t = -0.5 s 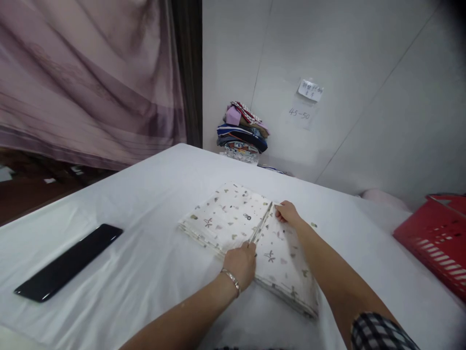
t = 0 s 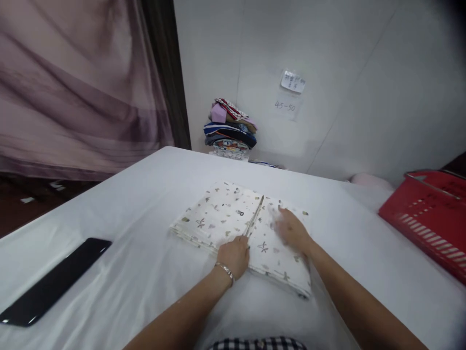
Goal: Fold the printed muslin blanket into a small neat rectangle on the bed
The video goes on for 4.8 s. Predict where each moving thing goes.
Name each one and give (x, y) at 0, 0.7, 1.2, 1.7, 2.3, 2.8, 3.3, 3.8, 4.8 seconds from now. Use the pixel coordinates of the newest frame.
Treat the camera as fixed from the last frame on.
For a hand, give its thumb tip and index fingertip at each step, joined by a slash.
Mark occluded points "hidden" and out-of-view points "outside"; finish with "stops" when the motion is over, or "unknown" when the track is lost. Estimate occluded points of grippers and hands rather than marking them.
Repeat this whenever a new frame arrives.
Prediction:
white printed muslin blanket: (251, 223) (254, 226) (255, 230) (252, 232) stops
left hand: (246, 249)/(246, 246) (246, 246)/(245, 242) (247, 250)/(246, 244) (250, 267)/(256, 260) (243, 259)/(252, 262) (252, 255)/(251, 256) (251, 253)/(251, 254) (243, 249)/(244, 251) (241, 259)/(242, 260)
right hand: (277, 223)/(277, 210) (299, 339)/(289, 293) (305, 313)/(298, 289) (301, 289)/(294, 287) (294, 302)/(290, 292) (296, 291)/(294, 293) (283, 287)/(280, 280) (287, 282)/(284, 282) (280, 291)/(276, 287)

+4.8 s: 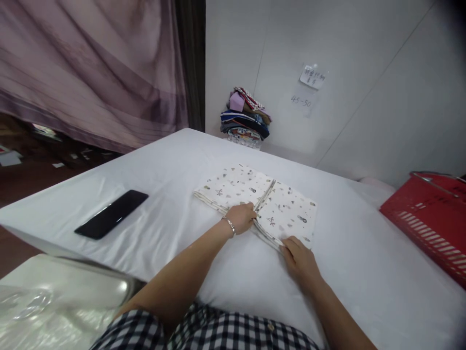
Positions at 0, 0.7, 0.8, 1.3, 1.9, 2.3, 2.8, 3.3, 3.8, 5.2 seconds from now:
left hand: (253, 221)/(253, 223) (218, 201)/(220, 199) (199, 193)/(202, 188) (201, 195)/(206, 186) (199, 198)/(205, 185) (198, 196)/(205, 186) (193, 193)/(201, 186) (194, 198)/(202, 184) (196, 194)/(202, 186) (190, 189)/(194, 180)
right hand: (284, 247)/(280, 246) (280, 246)/(277, 238) (272, 242)/(267, 236) (268, 174)/(267, 172) (238, 164)/(241, 167) (234, 165)/(236, 167) (232, 163)/(234, 163) (232, 164)/(236, 166) (236, 166)/(240, 167) (272, 173)/(274, 175)

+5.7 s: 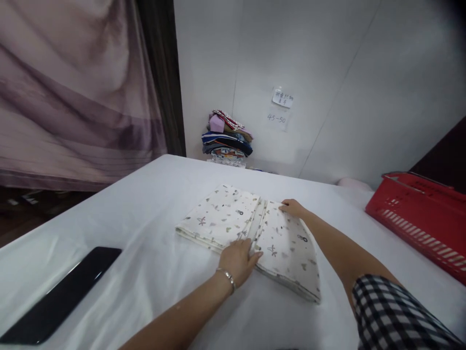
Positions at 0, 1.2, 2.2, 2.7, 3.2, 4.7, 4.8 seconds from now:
left hand: (259, 253)/(252, 248) (246, 242)/(239, 237) (255, 244)/(249, 244) (251, 246)/(250, 249) (244, 246)/(247, 243) (255, 253)/(254, 253) (255, 253)/(254, 253)
right hand: (280, 208)/(280, 208) (256, 195)/(259, 199) (267, 198)/(264, 200) (264, 216)/(259, 217) (266, 212)/(262, 212) (265, 214)/(260, 215) (266, 214)/(260, 216)

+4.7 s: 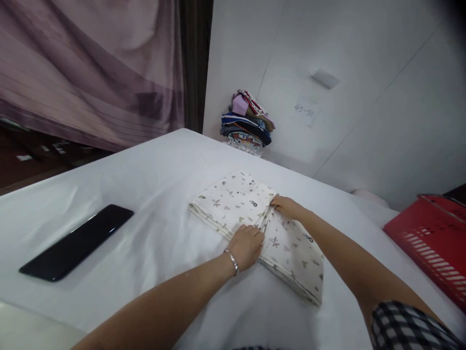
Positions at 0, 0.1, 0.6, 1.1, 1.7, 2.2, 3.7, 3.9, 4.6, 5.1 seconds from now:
left hand: (261, 245)/(261, 245) (261, 245)/(260, 245) (262, 245)/(261, 245) (259, 242)/(261, 232) (259, 245)/(266, 228) (262, 238)/(262, 234) (251, 235)/(247, 232) (254, 235)/(251, 235) (252, 233)/(252, 236) (193, 214)/(195, 200)
right hand: (276, 208)/(269, 208) (276, 208)/(269, 208) (279, 208)/(273, 208) (285, 210)/(278, 209) (280, 204)/(273, 203) (282, 198)/(276, 195) (264, 207)/(271, 213) (265, 207)/(270, 213) (255, 206)/(262, 196) (256, 205)/(261, 195)

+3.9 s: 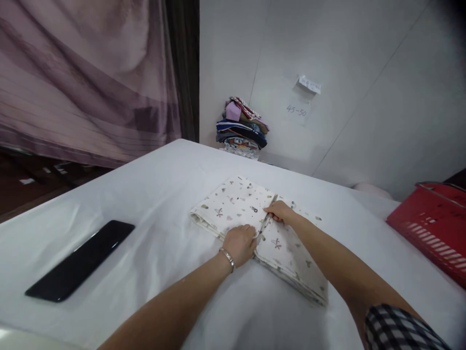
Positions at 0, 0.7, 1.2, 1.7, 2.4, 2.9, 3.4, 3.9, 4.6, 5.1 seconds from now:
left hand: (255, 239)/(253, 239) (253, 237)/(254, 240) (193, 222)/(195, 208) (194, 216)/(198, 208) (199, 212)/(203, 206) (195, 214)/(202, 205) (196, 213)/(201, 205) (191, 210)/(196, 203) (189, 203)/(190, 194) (222, 221)/(219, 208)
right hand: (265, 210)/(270, 215) (255, 209)/(261, 199) (256, 208)/(261, 198) (255, 210)/(259, 199) (243, 247)/(236, 242) (250, 246)/(244, 247) (249, 243)/(241, 243) (246, 248)/(241, 246) (250, 257)/(239, 243) (245, 265)/(237, 246)

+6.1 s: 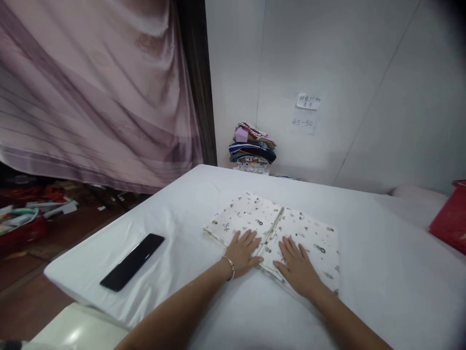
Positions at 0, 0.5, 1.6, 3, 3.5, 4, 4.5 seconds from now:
white printed muslin blanket: (272, 231) (272, 231) (270, 231) (287, 237) (269, 232) stops
left hand: (262, 260)/(262, 240) (238, 216)/(230, 207) (228, 212)/(220, 215) (297, 271)/(301, 263) (219, 215)/(219, 216) (218, 219)/(213, 217) (222, 217)/(216, 219)
right hand: (275, 263)/(279, 243) (276, 264)/(279, 244) (284, 235)/(285, 224) unknown

